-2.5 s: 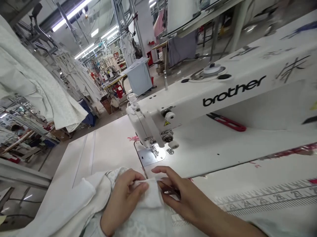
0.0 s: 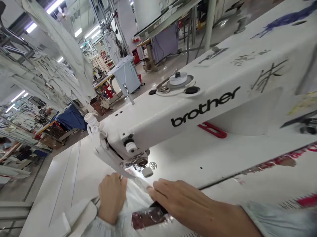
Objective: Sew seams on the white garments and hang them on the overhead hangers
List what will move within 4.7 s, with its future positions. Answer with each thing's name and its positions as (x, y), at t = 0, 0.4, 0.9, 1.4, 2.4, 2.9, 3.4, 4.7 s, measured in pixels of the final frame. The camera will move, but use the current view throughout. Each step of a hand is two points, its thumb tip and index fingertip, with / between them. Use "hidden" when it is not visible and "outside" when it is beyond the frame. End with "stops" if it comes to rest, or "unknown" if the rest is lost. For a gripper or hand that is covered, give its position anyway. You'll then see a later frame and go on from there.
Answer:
white garment: (94, 217) (98, 201) (100, 200) (93, 192) (96, 199) (93, 199) (97, 198) (92, 204)
black thread snips: (161, 209) (166, 194) (164, 195) (156, 189) (158, 190) (154, 186) (155, 187) (157, 190)
right hand: (176, 194)/(156, 200) (159, 181)/(153, 184) (164, 178)/(157, 184) (158, 176)/(156, 183) (161, 176)/(148, 174) (160, 173)/(145, 169) (162, 175)/(151, 175) (160, 176)/(153, 182)

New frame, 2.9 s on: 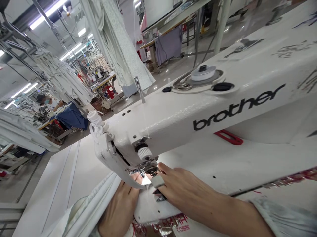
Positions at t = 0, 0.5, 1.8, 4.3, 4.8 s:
white garment: (92, 207) (95, 206) (90, 213) outside outside
black thread snips: (159, 196) (160, 196) (162, 199) hidden outside
left hand: (130, 189)/(143, 177) (128, 189)/(140, 181) (136, 188)/(146, 183) (76, 187)/(72, 181) unknown
right hand: (166, 181)/(149, 175) (168, 183)/(155, 182) (166, 184)/(158, 191) unknown

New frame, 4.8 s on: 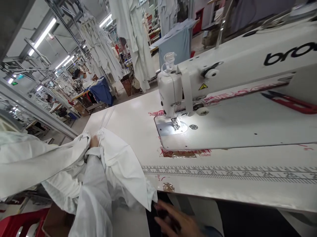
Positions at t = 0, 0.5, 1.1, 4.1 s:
white garment: (107, 168) (107, 171) (111, 155) (128, 148)
black thread snips: (167, 221) (210, 201) (213, 179) hidden
right hand: (152, 212)/(148, 199) (178, 191)/(176, 191) (200, 171)/(186, 170) unknown

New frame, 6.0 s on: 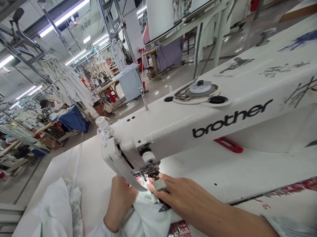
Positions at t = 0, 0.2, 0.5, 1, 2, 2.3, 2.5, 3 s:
black thread snips: (164, 206) (163, 205) (163, 204) (165, 206) (163, 205) (162, 204) (163, 203) (175, 218)
right hand: (174, 192)/(159, 196) (174, 192)/(154, 190) (171, 189)/(152, 190) (167, 191)/(158, 197) (172, 191)/(155, 194) (170, 190)/(153, 191) (171, 189)/(152, 191) (182, 203)/(159, 199)

